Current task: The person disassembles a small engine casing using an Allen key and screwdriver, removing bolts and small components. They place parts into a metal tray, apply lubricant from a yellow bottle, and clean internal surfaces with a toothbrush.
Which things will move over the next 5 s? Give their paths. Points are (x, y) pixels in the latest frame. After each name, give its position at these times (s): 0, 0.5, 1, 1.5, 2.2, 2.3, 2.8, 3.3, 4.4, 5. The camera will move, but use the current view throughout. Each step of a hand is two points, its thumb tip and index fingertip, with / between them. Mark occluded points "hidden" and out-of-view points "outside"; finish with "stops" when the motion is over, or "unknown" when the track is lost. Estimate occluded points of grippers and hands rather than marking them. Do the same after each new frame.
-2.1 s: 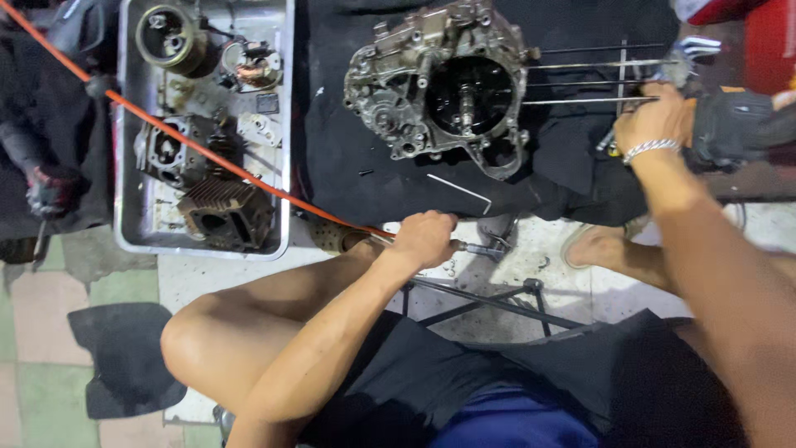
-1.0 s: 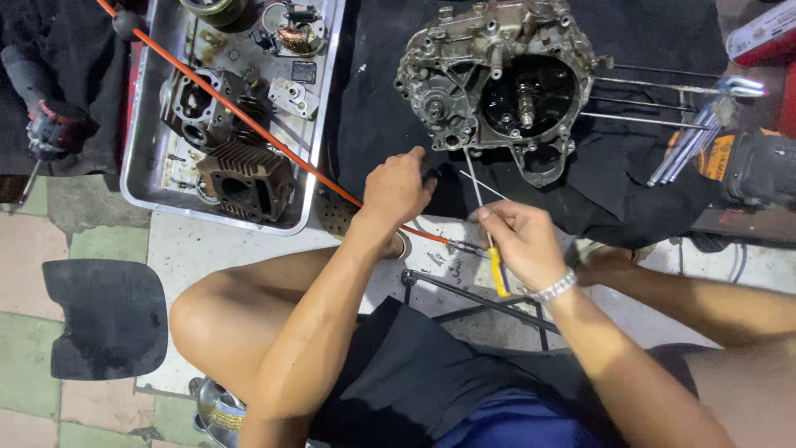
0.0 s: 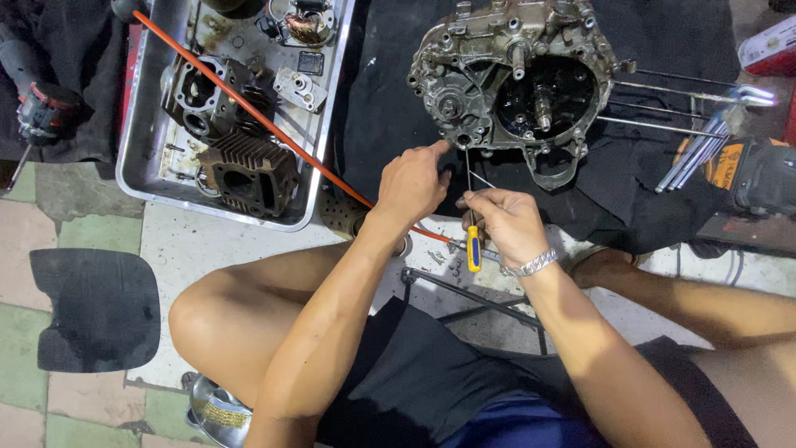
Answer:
yellow-handled screwdriver: (471, 221) (477, 224) (482, 225) (489, 212) (480, 210) (474, 212) (464, 232) (486, 238) (641, 255) (643, 264)
small black seal ring: (464, 139) (464, 139) (464, 139) (464, 143) (441, 154) (435, 158) (431, 168) (427, 177) stops
left hand: (446, 174)/(448, 145) (452, 160)/(453, 141) (459, 154)/(457, 141) (464, 153)/(462, 142) (446, 160)/(445, 153) (439, 163)/(436, 157) (418, 176)/(410, 170) (424, 212)/(414, 210) (595, 208)/(595, 202) (607, 204)/(598, 209)
right hand: (469, 195)/(462, 206) (472, 199)/(464, 208) (477, 206)/(472, 209) (485, 206)/(486, 205) (478, 214)/(479, 208) (472, 215)/(474, 211) (460, 231)/(460, 232) (485, 243)/(487, 242) (624, 259)/(610, 254) (628, 266)/(611, 263)

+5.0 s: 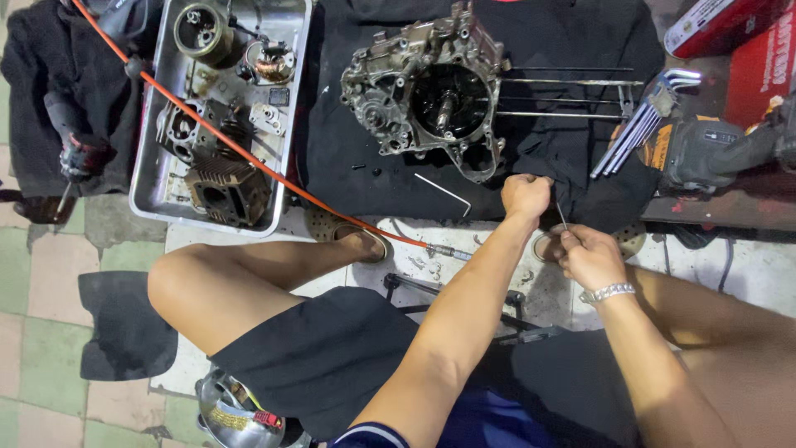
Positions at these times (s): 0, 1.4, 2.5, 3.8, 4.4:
yellow-handled screwdriver: (565, 227) (502, 146) stops
small black seal ring: (377, 173) (377, 173) (377, 173) (402, 180) (407, 184)
left hand: (549, 181)/(545, 188) (355, 175)/(353, 169) (375, 188)/(376, 185) (380, 172)/(392, 176) (384, 177)/(394, 182)
right hand: (562, 233)/(550, 233) (390, 170)/(395, 160) (390, 189)/(393, 184) (406, 184)/(408, 178) (406, 185)/(413, 178)

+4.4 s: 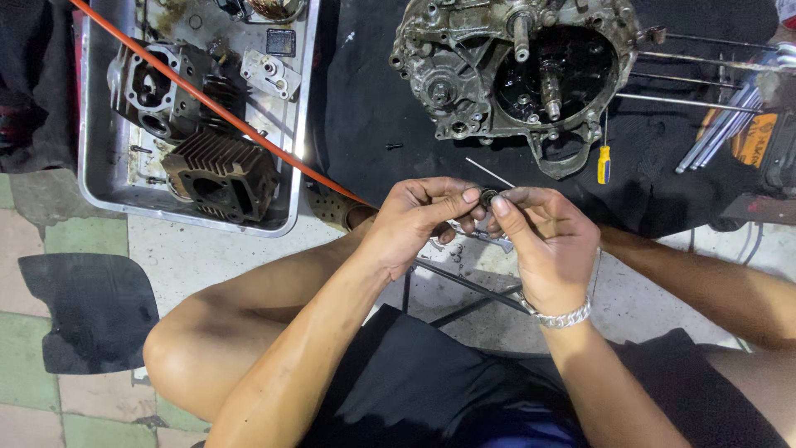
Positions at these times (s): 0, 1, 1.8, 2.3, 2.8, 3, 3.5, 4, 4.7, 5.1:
small black seal ring: (488, 198) (499, 198) (497, 199) (502, 196) (492, 204) (492, 203) (494, 201) (496, 193) (458, 195) (439, 177)
small black bolt: (394, 146) (394, 146) (394, 146) (394, 146) (394, 146) (394, 146) (394, 146) (394, 146) (400, 150) (424, 171)
left hand: (472, 196)/(479, 200) (481, 208)/(489, 199) (490, 218)/(485, 197) (489, 219)/(487, 191) (481, 211)/(479, 197) (481, 213)/(481, 197) (482, 211)/(484, 205) (395, 152)/(390, 149) (401, 160)/(394, 155) (430, 185)/(425, 167)
right hand: (500, 207)/(506, 197) (512, 204)/(507, 193) (514, 205)/(501, 194) (512, 211)/(505, 197) (503, 219)/(497, 206) (502, 217)/(497, 209) (500, 221)/(497, 207) (502, 209)/(498, 201) (464, 203)/(463, 197) (447, 187)/(448, 179)

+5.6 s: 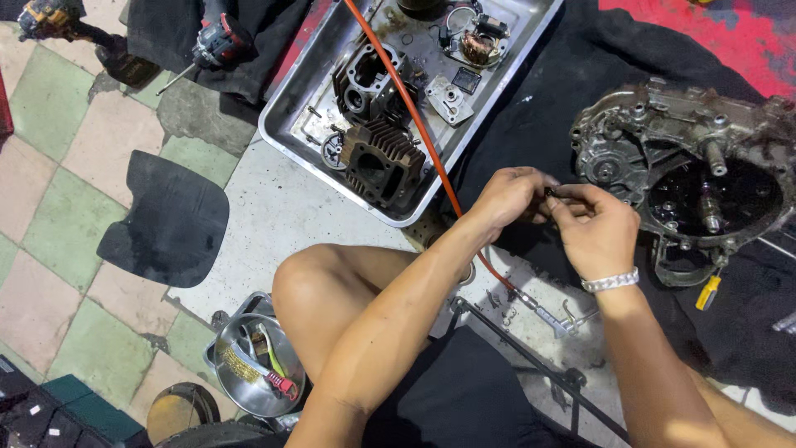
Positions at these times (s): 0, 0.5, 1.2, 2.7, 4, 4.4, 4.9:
left hand: (541, 182)/(556, 188) (505, 166)/(503, 160) (304, 125)/(301, 114) (575, 271)/(571, 248) (538, 263)/(550, 222) (546, 239)/(540, 237) (534, 236)/(531, 237)
right hand: (554, 202)/(558, 192) (546, 202)/(547, 193) (512, 241)/(512, 232) (624, 290)/(638, 271) (576, 257)/(568, 233) (573, 264)/(572, 260) (569, 259)/(569, 242)

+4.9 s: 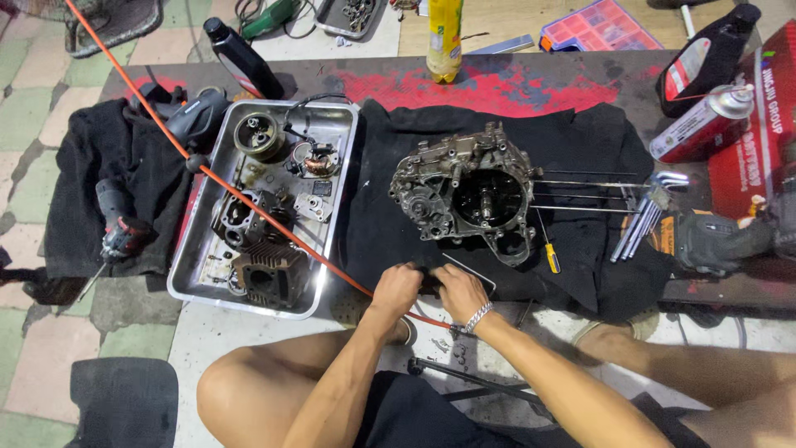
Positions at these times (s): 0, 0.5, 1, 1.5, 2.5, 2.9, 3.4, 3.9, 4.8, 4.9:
left hand: (414, 282)/(414, 284) (452, 289)/(456, 269) (501, 314)/(497, 310) (528, 326)/(524, 317) (497, 324)/(494, 319) (502, 329)/(500, 322) (521, 326)/(516, 320) (525, 321)/(522, 320) (451, 325)/(439, 306) (387, 305)/(368, 282)
right hand: (443, 287)/(437, 275) (463, 293)/(459, 313) (584, 335)/(538, 334) (528, 318)/(518, 308) (499, 294)/(497, 298) (509, 304)/(510, 296) (519, 316)/(515, 319) (516, 317)/(517, 318) (484, 339)/(480, 330) (455, 331)/(451, 327)

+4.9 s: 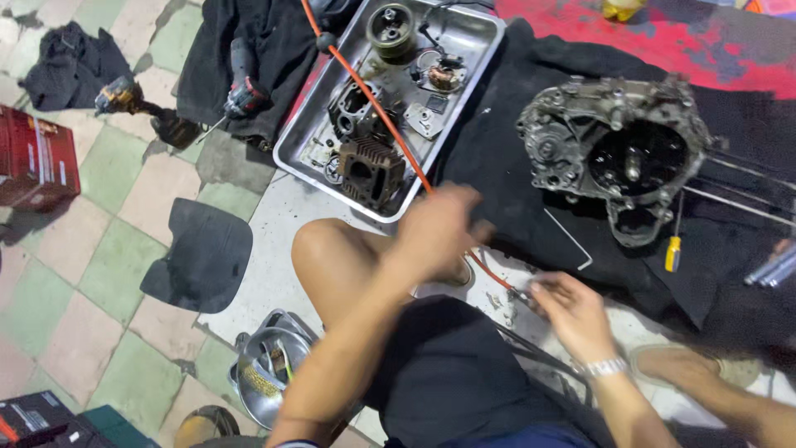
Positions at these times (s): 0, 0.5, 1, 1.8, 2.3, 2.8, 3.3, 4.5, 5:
brown finned cylinder block: (369, 173) (391, 160) (379, 151) (581, 36) (575, 70) (554, 81) stops
gray metal cylinder head: (362, 113) (362, 113) (362, 113) (362, 113) (362, 113) (362, 113) (388, 105) (649, 75) hidden
left hand: (483, 232)/(471, 204) (408, 183)/(362, 124) (374, 145)/(358, 123) (588, 33)/(550, 28) (564, 99)/(535, 62) (527, 102)/(524, 55) (396, 122)/(355, 82) (637, 103)/(632, 25) (330, 146)/(325, 142)
right hand: (534, 289)/(530, 283) (434, 192)/(446, 163) (498, 187)/(500, 172) (497, 198)/(505, 176) (498, 194)/(504, 174) (495, 196)/(500, 180) (492, 191)/(496, 176) (489, 216)/(498, 205) (498, 196)/(504, 189)

